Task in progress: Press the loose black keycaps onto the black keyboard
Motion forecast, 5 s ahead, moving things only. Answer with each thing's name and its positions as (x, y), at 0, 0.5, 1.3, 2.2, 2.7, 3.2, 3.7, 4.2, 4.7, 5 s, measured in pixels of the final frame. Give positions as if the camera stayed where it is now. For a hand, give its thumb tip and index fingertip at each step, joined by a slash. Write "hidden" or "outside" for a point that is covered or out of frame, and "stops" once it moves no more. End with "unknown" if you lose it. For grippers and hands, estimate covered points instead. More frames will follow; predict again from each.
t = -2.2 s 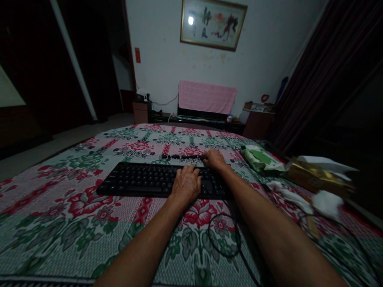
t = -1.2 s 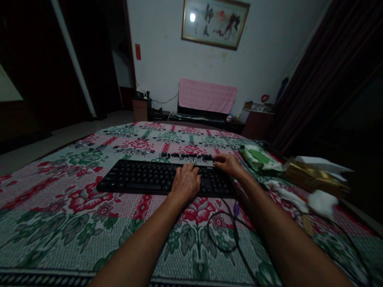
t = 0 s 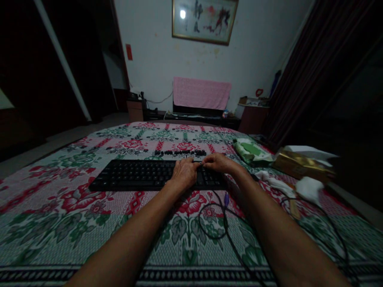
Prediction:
small black keycap: (204, 153) (204, 153) (204, 153) (204, 153) (204, 153) (197, 152) (196, 152) (208, 156) (207, 163) (206, 164)
left hand: (196, 170)/(200, 167) (195, 171)/(201, 166) (196, 171)/(203, 166) (196, 172)/(202, 166) (195, 169)/(199, 166) (191, 166)/(192, 164) (192, 166)/(192, 164) (191, 166)/(192, 164) (195, 167)/(194, 165) (201, 172)/(203, 165)
right hand: (205, 167)/(202, 168) (204, 164)/(203, 168) (204, 165)/(204, 168) (205, 167)/(203, 166) (205, 163)/(202, 164) (200, 155)/(197, 152) (198, 155)/(197, 153) (208, 158)/(206, 155) (212, 167)/(205, 164) (210, 168)/(204, 165)

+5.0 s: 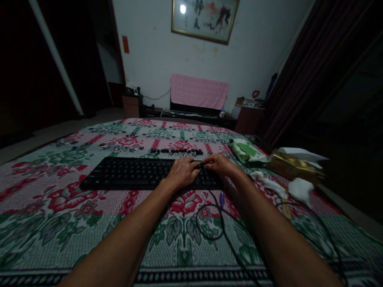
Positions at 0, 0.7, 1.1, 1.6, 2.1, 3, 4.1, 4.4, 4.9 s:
left hand: (198, 171)/(200, 165) (202, 175)/(204, 167) (203, 175)/(204, 167) (203, 175)/(204, 166) (203, 175)/(204, 166) (200, 178)/(199, 163) (194, 190)/(193, 163) (194, 190)/(194, 163) (198, 193)/(199, 161)

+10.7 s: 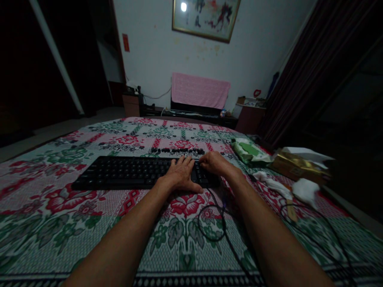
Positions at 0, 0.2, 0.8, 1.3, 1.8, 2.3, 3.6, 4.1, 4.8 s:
right hand: (204, 165)/(199, 167) (202, 165)/(198, 166) (204, 163)/(200, 159) (202, 164)/(198, 160) (203, 165)/(198, 159) (202, 165)/(197, 161) stops

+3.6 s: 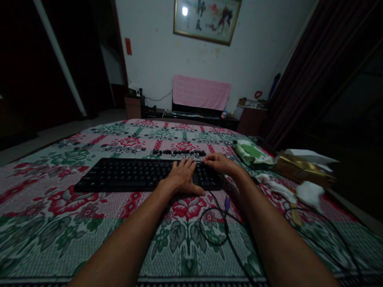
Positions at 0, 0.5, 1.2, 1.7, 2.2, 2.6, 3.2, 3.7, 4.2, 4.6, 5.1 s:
right hand: (205, 164)/(202, 164) (206, 164)/(201, 167) (206, 167)/(201, 165) (206, 166)/(201, 165) (207, 166)/(200, 166) (207, 166)/(200, 167) (206, 165)/(200, 166) (206, 165)/(201, 164) (211, 160)/(206, 159) (210, 160)/(205, 160) (211, 158)/(206, 157)

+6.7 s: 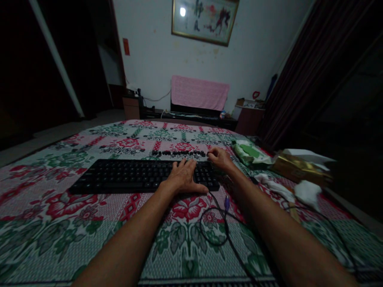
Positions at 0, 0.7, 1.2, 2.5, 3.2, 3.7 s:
small black keycap: (208, 154) (209, 160) (208, 163) (205, 165) stops
right hand: (209, 155)/(207, 154) (212, 161)/(207, 158) (210, 166)/(207, 162) (209, 168)/(204, 167) (209, 166)/(203, 166) (210, 167)/(201, 165)

